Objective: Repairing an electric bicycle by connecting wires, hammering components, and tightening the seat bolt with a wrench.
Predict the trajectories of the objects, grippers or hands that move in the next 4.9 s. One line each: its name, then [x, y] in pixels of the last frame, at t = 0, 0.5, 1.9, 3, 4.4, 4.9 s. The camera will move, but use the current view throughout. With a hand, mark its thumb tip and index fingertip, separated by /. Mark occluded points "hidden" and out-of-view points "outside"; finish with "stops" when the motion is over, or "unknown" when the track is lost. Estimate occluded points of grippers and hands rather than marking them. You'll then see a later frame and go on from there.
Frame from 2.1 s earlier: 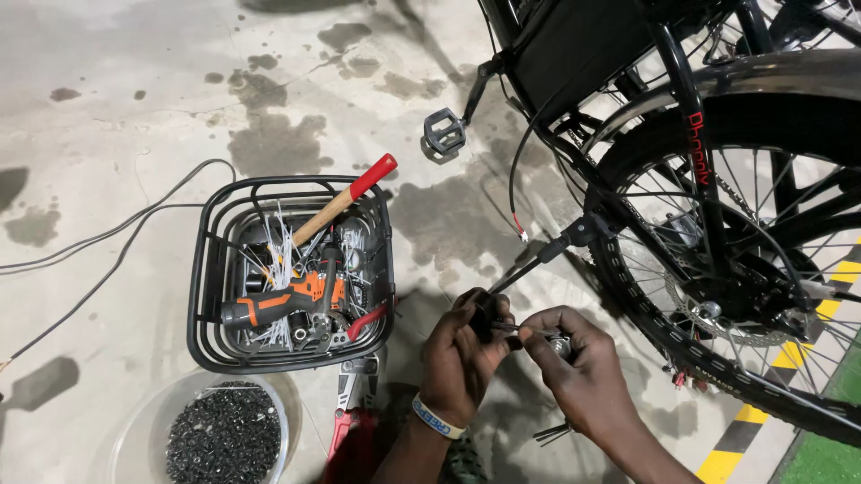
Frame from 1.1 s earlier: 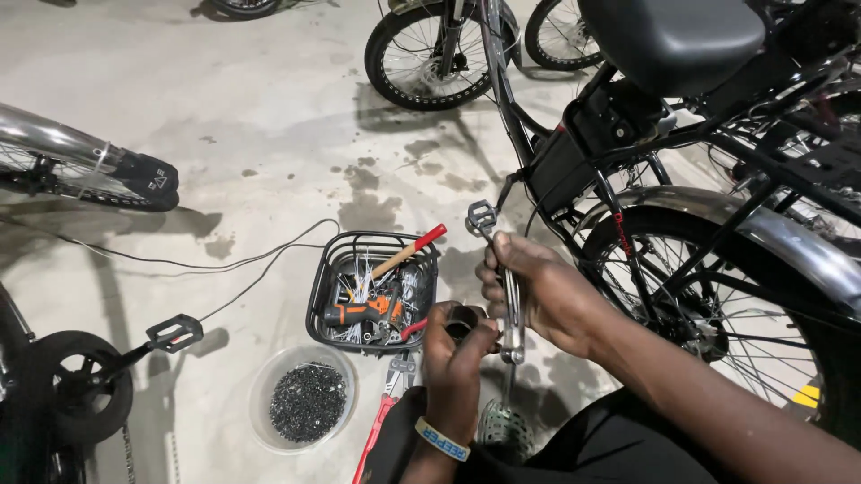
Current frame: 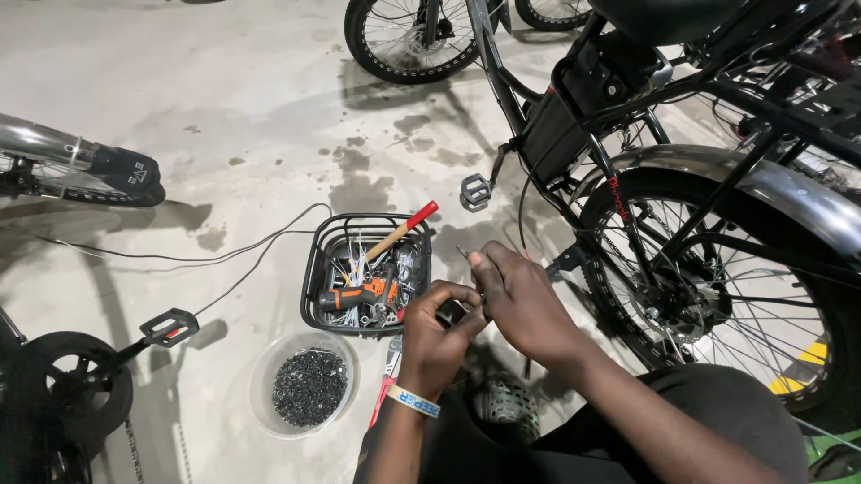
black seat post clamp: [451, 313] [447, 304] [327, 320] [329, 322] [320, 336] [327, 337]
bunch of silver wrenches: [482, 285] [505, 288] [404, 323] [404, 397] [381, 356] [377, 361]
left hand: [484, 320]/[480, 306] [481, 306]/[452, 281] [299, 291]/[312, 300] [308, 304]/[323, 303] [306, 308]/[308, 315] [312, 316]/[317, 319]
right hand: [476, 256]/[480, 291] [484, 284]/[495, 298] [370, 321]/[383, 342] [357, 375]/[351, 392] [372, 355]/[361, 348] [370, 383]/[364, 340]

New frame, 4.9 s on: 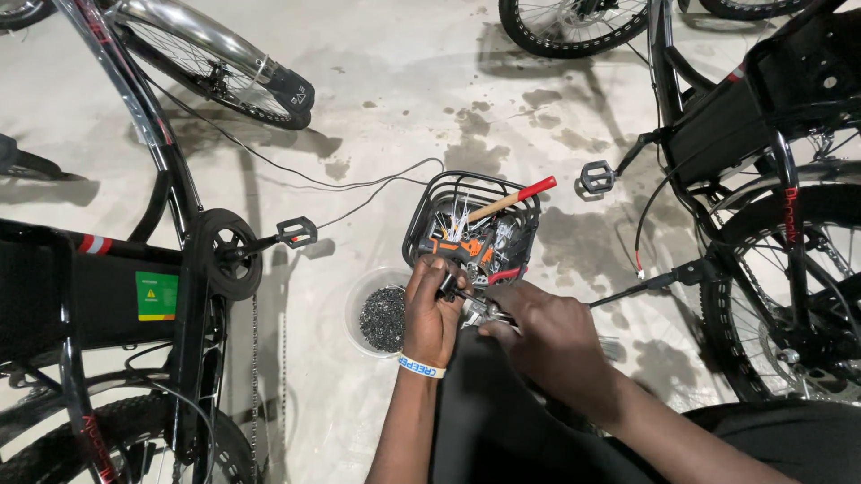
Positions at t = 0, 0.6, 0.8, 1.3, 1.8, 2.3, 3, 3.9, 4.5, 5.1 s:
black seat post clamp: [448, 286] [456, 289] [453, 289] [474, 285] [458, 293] [449, 297] [513, 295] [507, 301] [495, 314] [503, 307]
bunch of silver wrenches: [495, 315] [502, 314] [511, 315] [536, 318] [505, 324] [498, 338] [576, 318] [570, 281] [565, 251] [523, 266]
left hand: [439, 266]/[442, 269] [445, 269]/[450, 273] [441, 271]/[444, 270] [463, 263]/[466, 265] [444, 266]/[452, 267] [436, 276]/[438, 270] [496, 271]/[509, 272] [492, 278]/[512, 281] [477, 291]/[491, 289] [523, 306]/[521, 304]
right hand: [485, 332]/[487, 294] [494, 328]/[511, 300] [495, 328]/[510, 297] [527, 314]/[530, 296] [508, 325]/[503, 300] [493, 334]/[484, 322] [529, 321]/[541, 324] [542, 307]/[532, 288] [549, 241]/[548, 241] [513, 253]/[522, 277]

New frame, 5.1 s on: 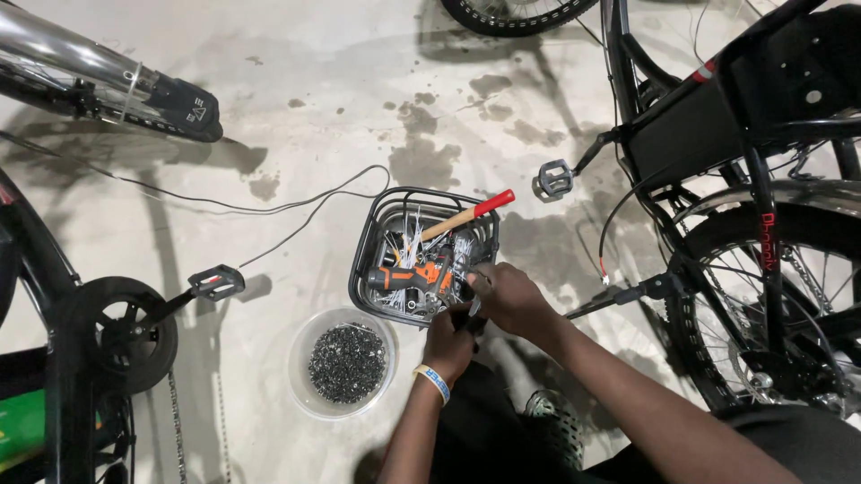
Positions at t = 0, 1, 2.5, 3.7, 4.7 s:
black seat post clamp: [461, 319] [447, 311] hidden hidden [519, 297]
bunch of silver wrenches: [478, 298] [441, 271] stops
hammer with red-tipped wooden handle: [460, 219] [482, 243] [430, 278] [426, 211] [705, 307]
left hand: [483, 317]/[481, 313] [444, 311]/[442, 293] [422, 258]/[433, 273] [423, 251]/[421, 248] [513, 297]/[522, 277]
right hand: [469, 263]/[480, 288] [466, 245]/[467, 240] [448, 273]/[431, 265] [450, 219]/[453, 209] [604, 243]/[621, 244]

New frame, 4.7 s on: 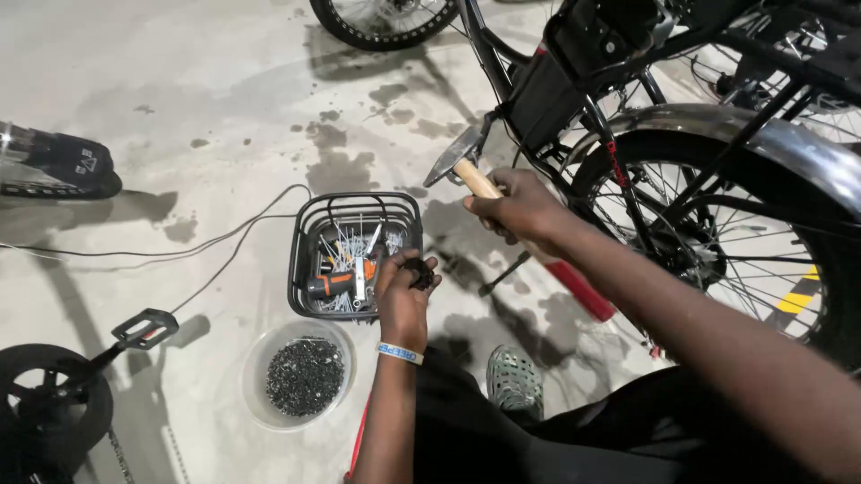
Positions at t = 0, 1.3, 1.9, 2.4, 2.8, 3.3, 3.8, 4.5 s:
black seat post clamp: [417, 273] [450, 305] [440, 296] [431, 288] [470, 281] [532, 235] [521, 199] outside
hammer with red-tipped wooden handle: [518, 225] [492, 330] [506, 313] [497, 320] [525, 312] [575, 275] [569, 241] outside
left hand: [412, 274]/[416, 253] [458, 309]/[461, 306] [372, 256]/[365, 253] [419, 281]/[423, 273] [461, 272]/[470, 270] [527, 232]/[532, 221] [533, 217]/[516, 182] outside
right hand: [468, 203]/[483, 201] [475, 320]/[477, 328] [483, 296]/[480, 300] [476, 289]/[469, 299] [494, 299]/[501, 295] [540, 249]/[541, 238] [540, 201]/[537, 196] outside

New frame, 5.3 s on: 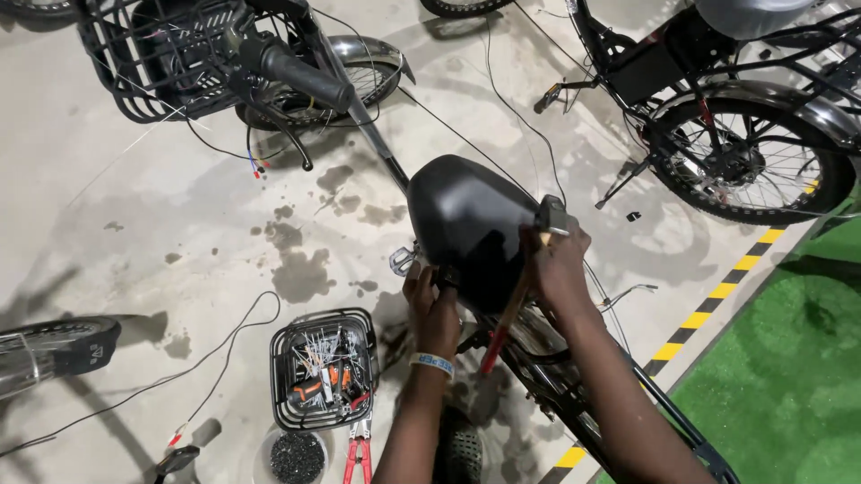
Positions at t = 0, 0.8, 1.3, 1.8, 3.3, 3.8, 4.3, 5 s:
black seat post clamp: [445, 277] [424, 251] hidden hidden [370, 331] [360, 337] [405, 297] [498, 263]
hammer with red-tipped wooden handle: [522, 286] [560, 287] [845, 330] [569, 329] [449, 410] [387, 378] [441, 341] [505, 319]
black bicycle saddle with post: [474, 229] [495, 253] [620, 286] [412, 319] [421, 311] [392, 302] [408, 301] [408, 301]
left hand: [450, 284]/[451, 269] [416, 262]/[432, 252] unknown
right hand: [531, 240]/[535, 225] [574, 213]/[568, 247] [808, 226]/[797, 268] [533, 207]/[510, 230] [444, 354]/[451, 364] [386, 322]/[393, 328] [423, 298]/[428, 284] [522, 268]/[514, 259]

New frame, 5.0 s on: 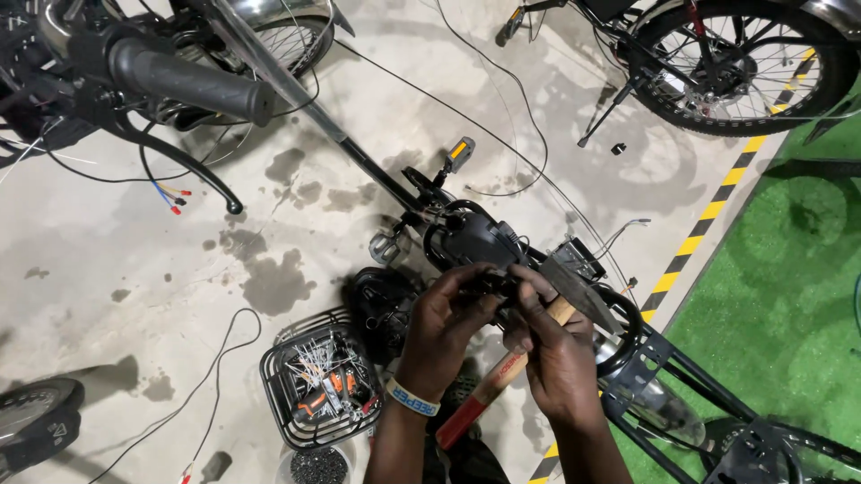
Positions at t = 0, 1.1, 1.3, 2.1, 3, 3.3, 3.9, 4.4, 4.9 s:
black seat post clamp: [495, 286] [567, 276] [520, 270] [471, 205] [465, 210] [467, 211] [464, 207] [462, 209] [461, 200]
hammer with red-tipped wooden handle: [514, 360] [568, 361] [542, 350] [497, 347] [480, 299] [485, 290] [486, 281] [484, 289] [473, 287]
left hand: [493, 307]/[493, 270] [563, 301]/[565, 251] [518, 296]/[524, 249] [457, 217]/[475, 195] [460, 212]/[479, 193] [461, 215]/[476, 197] [453, 211]/[475, 195] [447, 207]/[474, 196] [450, 204]/[473, 188]
right hand: [527, 292]/[515, 274] [596, 286]/[581, 266] [541, 280]/[530, 261] [503, 291]/[495, 290] [497, 246]/[473, 263] [503, 249]/[478, 265] [483, 248]/[471, 263] [479, 244]/[473, 267] [470, 240]/[464, 264]

